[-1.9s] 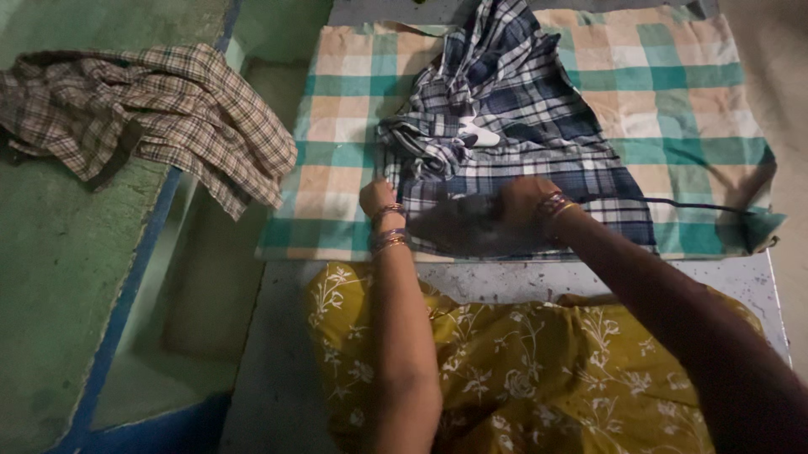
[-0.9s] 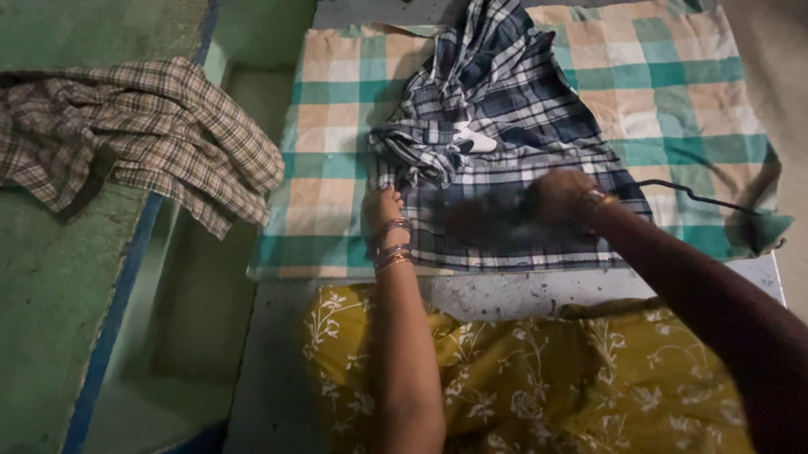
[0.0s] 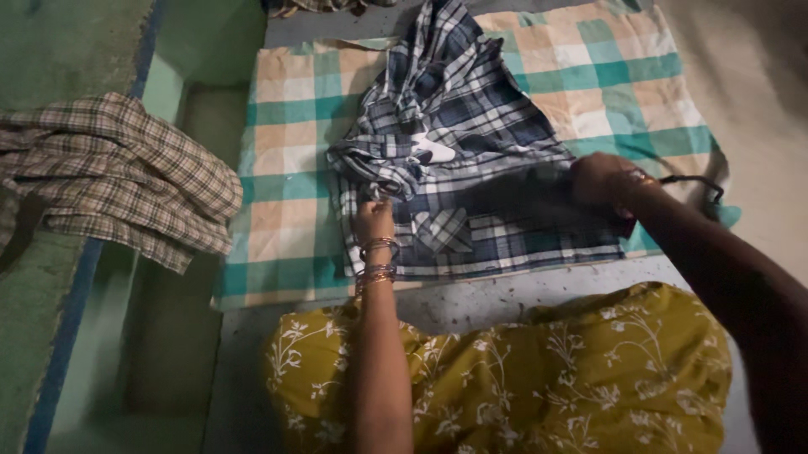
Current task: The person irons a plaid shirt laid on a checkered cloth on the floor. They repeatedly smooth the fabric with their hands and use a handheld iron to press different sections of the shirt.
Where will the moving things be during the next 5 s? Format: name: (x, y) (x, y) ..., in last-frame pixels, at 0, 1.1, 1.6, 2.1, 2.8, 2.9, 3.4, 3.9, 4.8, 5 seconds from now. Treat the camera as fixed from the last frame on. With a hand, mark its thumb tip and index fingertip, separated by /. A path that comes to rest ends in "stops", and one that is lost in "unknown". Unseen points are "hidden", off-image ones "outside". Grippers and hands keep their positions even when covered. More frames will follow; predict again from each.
black clothes iron: (555, 199) (681, 138) (630, 45) (639, 63) (683, 118) (683, 125) (669, 125) stops
left hand: (388, 202)/(384, 206) (529, 224)/(507, 185) (560, 250)/(547, 208) (504, 195)/(473, 163) (520, 229)/(502, 195) (516, 234)/(498, 200) (477, 234)/(459, 206) (407, 195)/(399, 195) (420, 142)/(419, 126) (509, 204)/(511, 186)
right hand: (571, 194)/(581, 189) (704, 159)/(725, 164) (649, 76)/(657, 83) (650, 114)/(660, 112) (654, 156)/(662, 161) (653, 155)/(659, 161) (615, 190)/(675, 192) (461, 249)/(478, 214) (496, 210)/(503, 199) (551, 214)/(511, 217)

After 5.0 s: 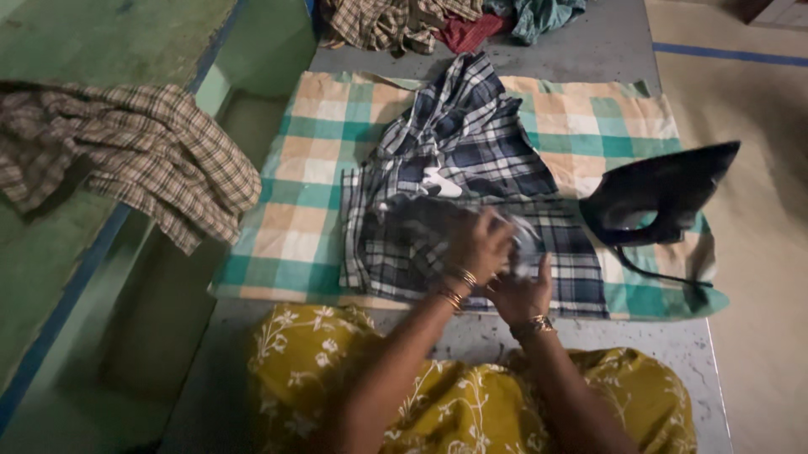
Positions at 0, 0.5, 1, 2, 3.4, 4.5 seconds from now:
left hand: (508, 245)/(513, 230) (425, 251)/(425, 228) (408, 229)/(406, 216) (393, 246)/(391, 241) (444, 200)/(445, 191) (421, 275)/(419, 260)
right hand: (546, 262)/(509, 258) (563, 258)/(566, 256) (597, 244)/(618, 234) (586, 277)/(602, 262) (524, 252)/(529, 240) (520, 295)/(536, 268)

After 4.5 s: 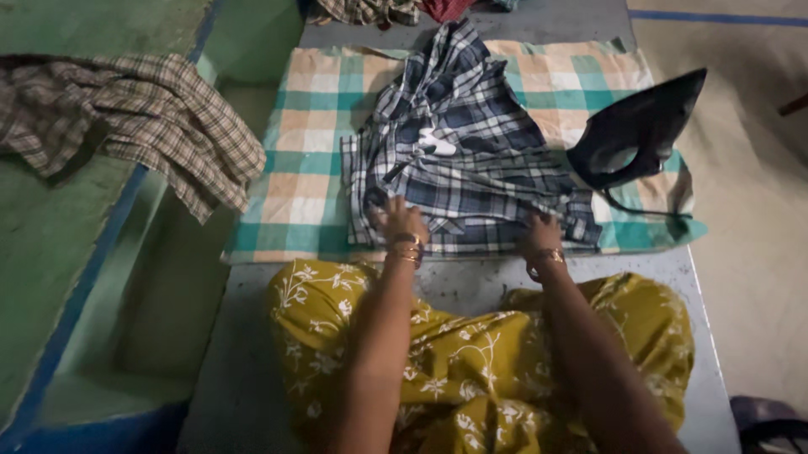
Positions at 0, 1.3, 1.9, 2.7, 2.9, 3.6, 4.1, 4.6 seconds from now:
left hand: (421, 225)/(417, 212) (421, 199)/(420, 191) (406, 179)/(405, 174) (408, 208)/(400, 202) (397, 202)/(398, 202) (462, 217)/(461, 212) (467, 223)/(463, 221) (421, 179)/(413, 171)
right hand: (514, 239)/(526, 212) (538, 205)/(540, 206) (563, 186)/(570, 180) (552, 206)/(551, 203) (558, 216)/(571, 213) (521, 199)/(530, 178) (527, 188)/(535, 183) (500, 205)/(499, 186)

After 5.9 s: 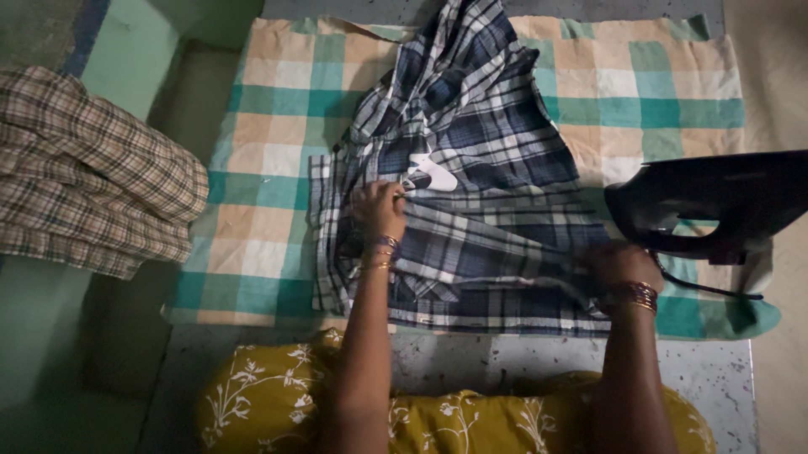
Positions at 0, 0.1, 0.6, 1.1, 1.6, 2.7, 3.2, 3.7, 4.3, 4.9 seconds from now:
left hand: (404, 200)/(403, 194) (403, 200)/(403, 194) (413, 199)/(405, 195) (432, 224)/(425, 204) (424, 274)/(416, 248) (427, 267)/(429, 259) (421, 265)/(421, 254) (459, 280)/(460, 281) (462, 281)/(463, 280) (467, 283)/(469, 282)
right hand: (580, 254)/(598, 258) (599, 243)/(610, 256) (495, 267)/(499, 246) (528, 256)/(540, 242) (570, 281)/(589, 259) (615, 275)/(635, 273) (586, 289)/(621, 270) (507, 290)/(504, 283) (502, 295)/(502, 284) (494, 292)/(498, 281)

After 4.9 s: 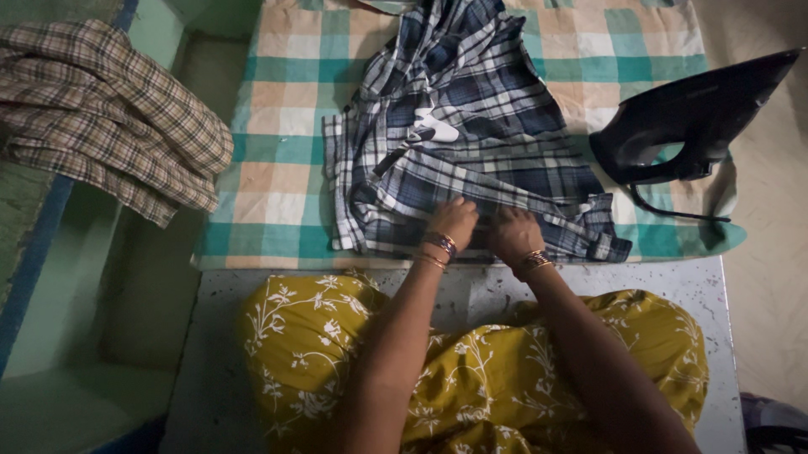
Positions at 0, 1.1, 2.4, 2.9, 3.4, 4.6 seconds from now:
left hand: (469, 223)/(470, 223) (426, 213)/(425, 212) (460, 195)/(455, 176) (468, 192)/(467, 170) (414, 177)/(408, 146) (455, 233)/(464, 211)
right hand: (493, 231)/(496, 222) (535, 242)/(544, 243) (485, 218)/(491, 194) (485, 207)/(481, 182) (487, 204)/(479, 183) (505, 234)/(512, 212)

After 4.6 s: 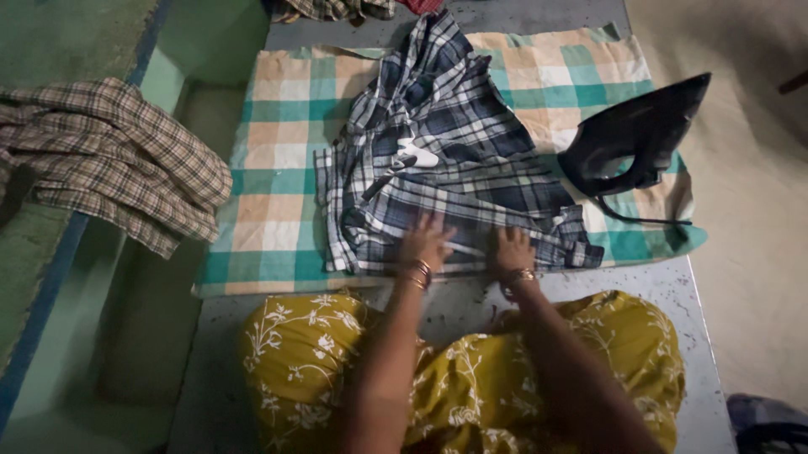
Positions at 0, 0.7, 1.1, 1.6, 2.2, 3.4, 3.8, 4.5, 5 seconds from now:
black clothes iron: (629, 139) (629, 139) (629, 139) (629, 139) (629, 139) (629, 139) (629, 139) (629, 139) (641, 126)
left hand: (447, 249)/(454, 228) (452, 252)/(454, 246) (412, 235)/(407, 235) (416, 239)/(413, 240) (435, 230)/(413, 214) (440, 197)/(420, 173) (461, 214)/(449, 190) (469, 215)/(452, 188) (493, 233)/(477, 199)
right hand: (495, 249)/(500, 228) (499, 246)/(505, 249) (506, 245)/(509, 245) (494, 249)/(507, 247) (489, 247)/(484, 226) (475, 243)/(480, 235) (503, 238)/(515, 214) (610, 189)/(646, 191) (620, 166)/(645, 157)

